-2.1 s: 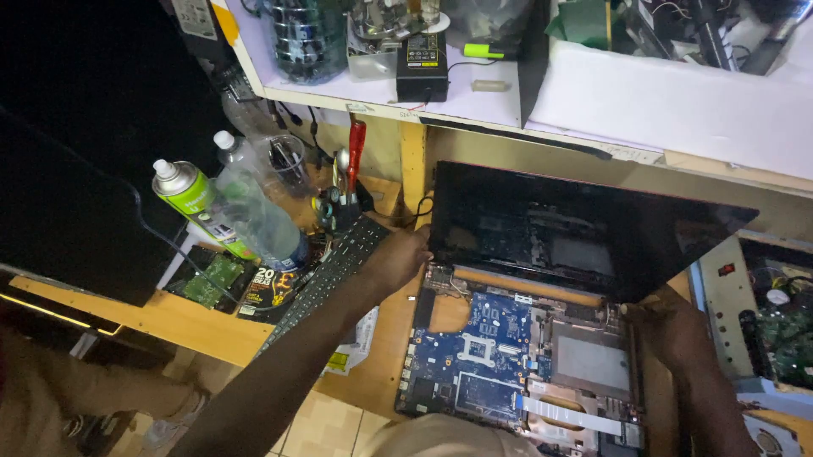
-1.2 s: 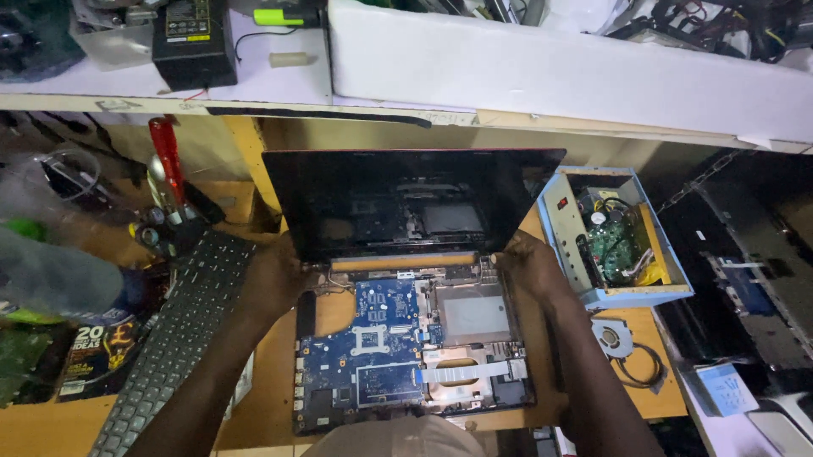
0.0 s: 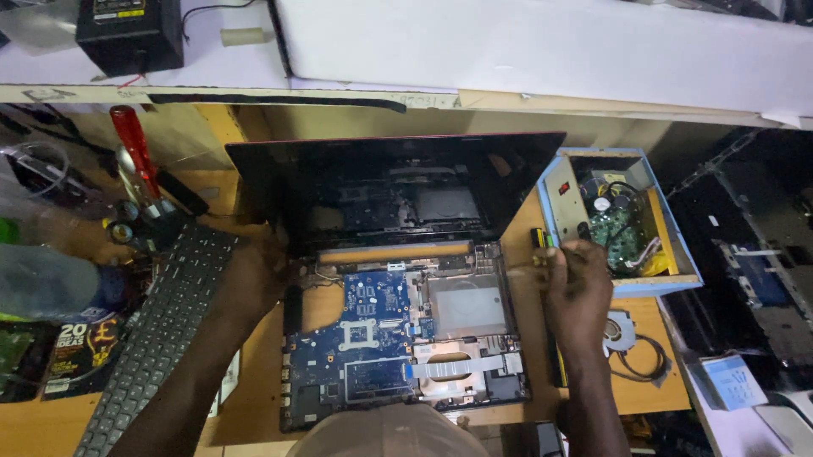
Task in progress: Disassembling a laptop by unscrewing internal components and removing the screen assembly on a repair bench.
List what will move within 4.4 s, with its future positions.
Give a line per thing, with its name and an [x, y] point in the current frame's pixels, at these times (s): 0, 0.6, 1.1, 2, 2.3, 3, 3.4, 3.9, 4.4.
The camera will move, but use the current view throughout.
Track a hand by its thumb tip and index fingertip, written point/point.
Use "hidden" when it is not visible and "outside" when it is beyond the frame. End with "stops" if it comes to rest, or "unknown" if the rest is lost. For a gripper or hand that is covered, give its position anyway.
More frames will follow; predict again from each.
thin black antenna wire: [527, 267] [511, 248] [511, 248] hidden hidden hidden [515, 242] [510, 247] [509, 248]
left hand: [292, 259]/[290, 270] [297, 252]/[286, 273] [299, 254]/[293, 268] [302, 257]/[294, 267] [303, 249]/[299, 262] [371, 180]/[350, 117] [394, 138]/[376, 152] stops
right hand: [560, 252]/[555, 250] [523, 235]/[521, 227] [525, 236]/[520, 226] [511, 233]/[528, 217] [509, 225]/[506, 211] [513, 230]/[502, 207] [530, 229]/[536, 220] [515, 237]/[518, 232] [514, 237]/[516, 232]

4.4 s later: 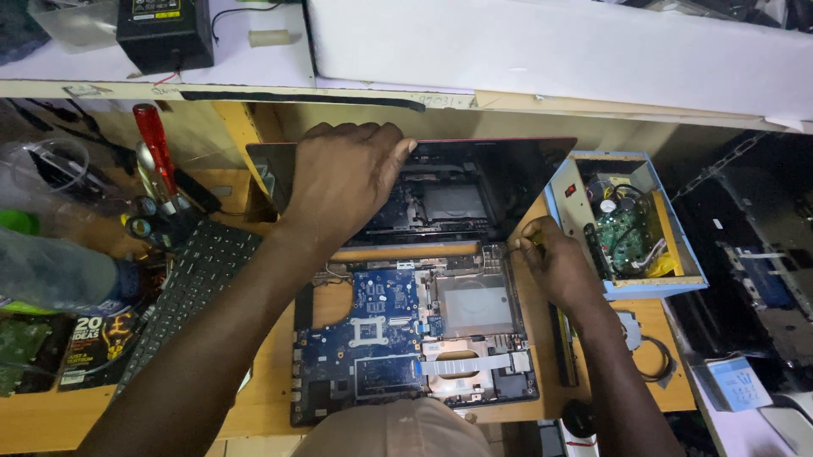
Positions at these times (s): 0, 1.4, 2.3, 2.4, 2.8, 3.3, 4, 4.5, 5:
opened laptop with black screen and exposed motherboard: [410, 265] [396, 269] [399, 268] [391, 270] [391, 273] stops
thin black antenna wire: [517, 249] [515, 244] [509, 239] [509, 238] [506, 236] [509, 246] [517, 256] [514, 253] [513, 250]
left hand: [410, 138]/[393, 152] [405, 146]/[392, 149] [407, 164]/[394, 130] [411, 179]/[397, 124] [416, 194]/[397, 120] [407, 186]/[394, 116] [404, 204]/[402, 134] [414, 216]/[401, 136] [418, 214]/[400, 135]
right hand: [521, 238]/[524, 233] [520, 243]/[520, 241] [515, 242]/[517, 244] [514, 244]/[519, 247] [510, 238]/[510, 239] [522, 243]/[519, 243] [526, 247]/[528, 247] [525, 244]/[527, 251] [522, 250]/[519, 249]

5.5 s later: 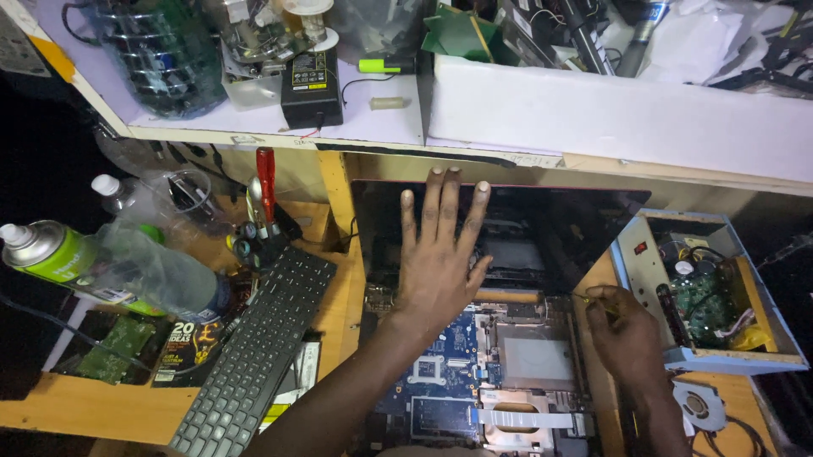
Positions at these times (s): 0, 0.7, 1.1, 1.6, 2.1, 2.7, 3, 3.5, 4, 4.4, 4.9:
left hand: [493, 258]/[487, 185] [499, 265]/[489, 184] [496, 266]/[489, 185] [497, 266]/[489, 187] [487, 265]/[490, 190] [466, 262]/[488, 190] [468, 263]/[489, 189] stops
right hand: [596, 304]/[594, 292] [595, 302]/[596, 295] [586, 294]/[584, 296] [591, 295]/[586, 308] [586, 287]/[588, 298] [594, 290]/[594, 300] [596, 295]/[596, 298] [581, 296]/[583, 296] [583, 285]/[584, 280] [593, 280]/[595, 285] [584, 293]/[586, 285]

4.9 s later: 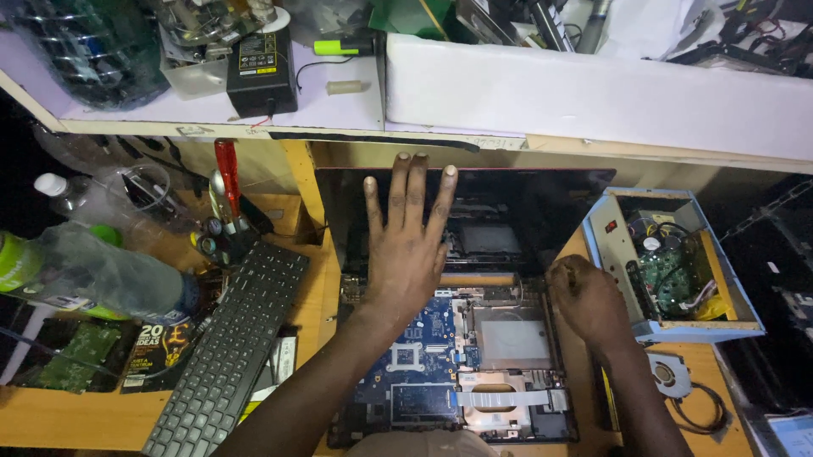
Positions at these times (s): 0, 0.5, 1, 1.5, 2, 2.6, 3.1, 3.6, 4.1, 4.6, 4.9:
opened laptop with black screen and exposed motherboard: [445, 294] [446, 294] [445, 293] [448, 294] [453, 292] [452, 292] [452, 292] [451, 291] [460, 292] stops
right hand: [555, 274]/[558, 265] [562, 271]/[556, 268] [564, 269]/[561, 264] [566, 275]/[565, 272] [561, 269]/[562, 270] [567, 265]/[559, 279] [564, 267]/[561, 269] [579, 268]/[572, 268] [570, 277]/[566, 270] stops

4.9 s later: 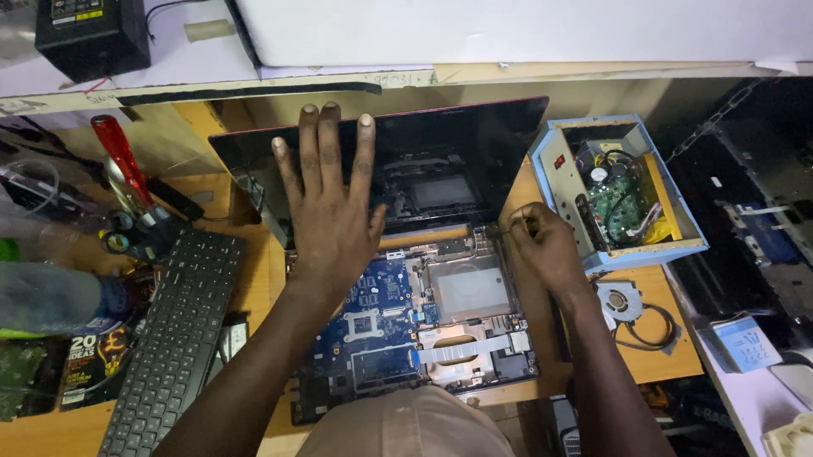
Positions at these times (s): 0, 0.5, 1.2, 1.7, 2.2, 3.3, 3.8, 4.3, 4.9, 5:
thin black antenna wire: [507, 231] [486, 233] stops
right hand: [514, 223]/[511, 217] [492, 215]/[499, 216] [502, 219]/[510, 231] [506, 219]/[519, 228] [499, 232]/[500, 232] [483, 220]/[491, 217] [486, 217]/[488, 222] [477, 207]/[489, 211] [484, 218]/[490, 210] [490, 210]/[499, 210]

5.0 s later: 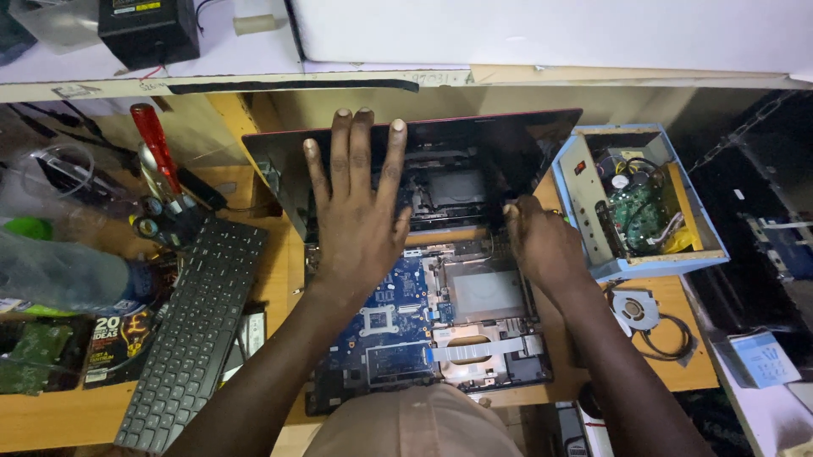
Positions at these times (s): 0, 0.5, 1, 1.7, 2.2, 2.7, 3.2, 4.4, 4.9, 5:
right hand: [509, 211]/[517, 213] [515, 222]/[520, 214] [507, 213]/[509, 204] [503, 208]/[531, 232] [524, 227]/[533, 238] [513, 221]/[524, 233] [512, 221]/[520, 225] [521, 226]/[527, 237] [508, 218]/[513, 221] [515, 213]/[528, 223]

